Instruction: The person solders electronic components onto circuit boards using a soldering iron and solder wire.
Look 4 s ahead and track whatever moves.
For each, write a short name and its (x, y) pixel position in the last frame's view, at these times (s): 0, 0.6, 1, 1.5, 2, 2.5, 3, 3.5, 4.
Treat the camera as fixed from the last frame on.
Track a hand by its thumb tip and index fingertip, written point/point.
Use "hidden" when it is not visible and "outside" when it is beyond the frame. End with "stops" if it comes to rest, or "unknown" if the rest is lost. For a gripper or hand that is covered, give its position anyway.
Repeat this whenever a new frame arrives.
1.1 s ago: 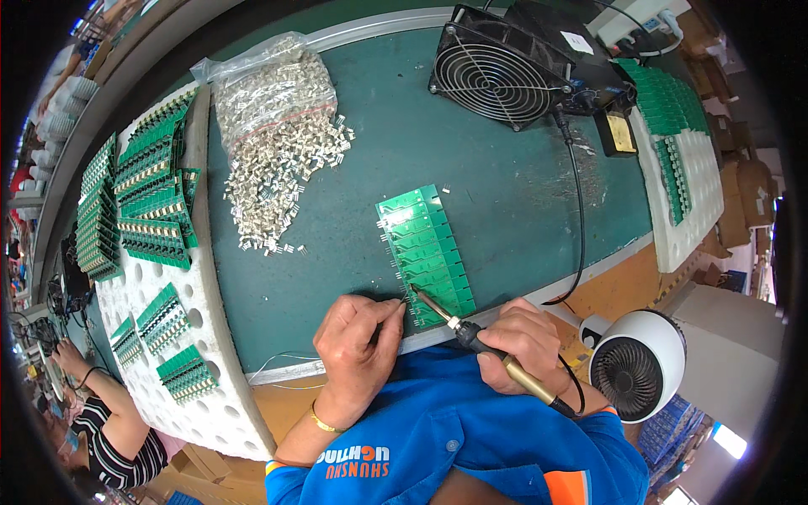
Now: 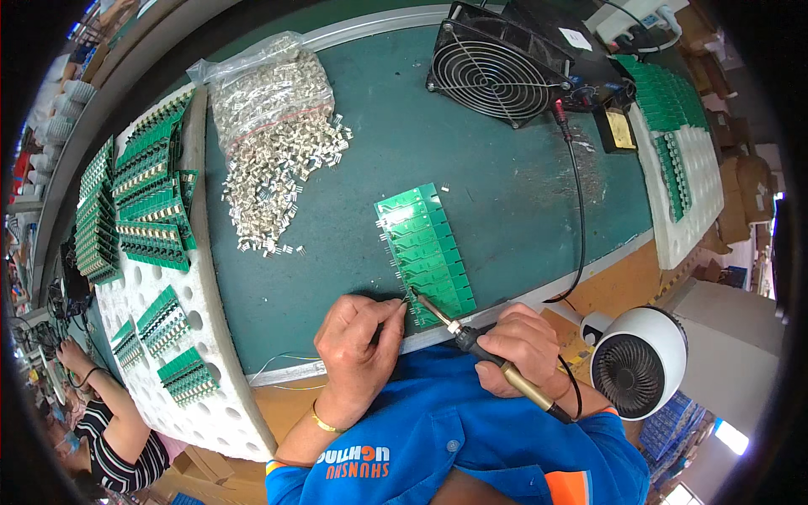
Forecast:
soldering iron with brass-colored handle: (486, 352) (487, 352) (486, 353) (483, 358) (484, 360) (484, 358) (496, 356) (505, 351) (500, 348)
thin silver solder wire: (401, 302) (400, 301) (402, 301) (403, 299) (398, 301) (400, 299) (377, 312) (373, 321) (389, 315)
left hand: (397, 309)/(394, 305) (395, 309)/(392, 305) (397, 309)/(395, 305) (397, 305)/(397, 301) (393, 307)/(391, 305) (394, 307)/(392, 304) (381, 313)/(375, 317) (371, 325)/(369, 326) (387, 319)/(384, 319)
right hand: (466, 368)/(481, 340) (468, 369)/(484, 341) (465, 368)/(481, 340) (456, 380)/(480, 345) (458, 382)/(480, 347) (459, 380)/(479, 346) (475, 380)/(493, 344) (490, 374)/(502, 338) (484, 345)/(497, 335)

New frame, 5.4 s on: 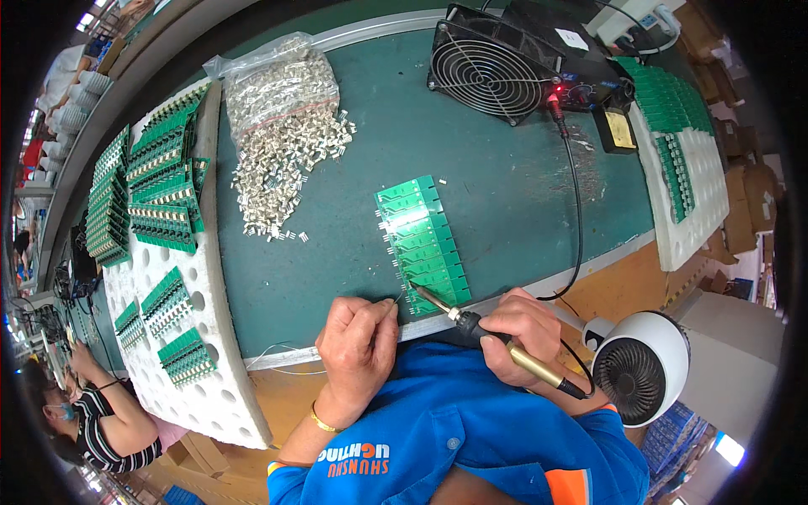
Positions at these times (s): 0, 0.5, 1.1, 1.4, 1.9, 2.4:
soldering iron with brass-colored handle: (491, 337) (490, 341) (486, 347) (482, 352) (480, 356) (478, 358)
right hand: (474, 335)/(487, 324) (470, 348)/(485, 328) (462, 358)/(480, 335) (455, 367)/(478, 341) (452, 374)/(476, 344) (453, 374)/(468, 343)

